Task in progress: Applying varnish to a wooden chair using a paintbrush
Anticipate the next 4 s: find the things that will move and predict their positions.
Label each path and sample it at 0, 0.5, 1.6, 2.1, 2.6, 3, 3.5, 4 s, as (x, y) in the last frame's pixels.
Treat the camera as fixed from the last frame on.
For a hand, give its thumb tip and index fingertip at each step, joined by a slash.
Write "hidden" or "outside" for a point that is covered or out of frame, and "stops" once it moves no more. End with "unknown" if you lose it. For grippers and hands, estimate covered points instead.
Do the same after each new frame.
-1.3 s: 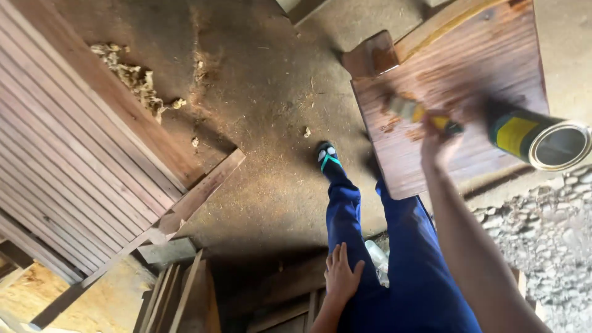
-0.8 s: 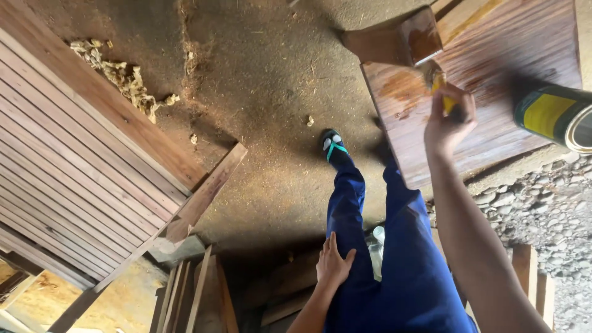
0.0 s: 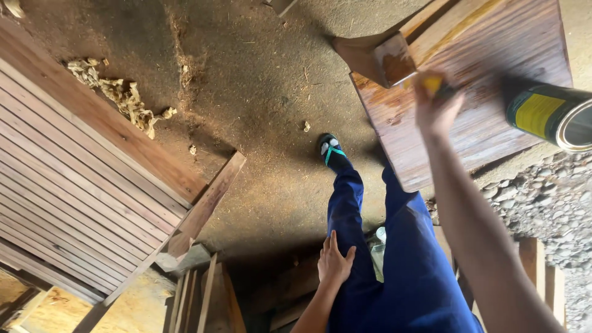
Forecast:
paintbrush with yellow and black handle: (429, 85) (489, 67) outside outside outside outside outside hidden
right hand: (413, 75)/(415, 78) (481, 66)/(478, 70) outside outside unknown

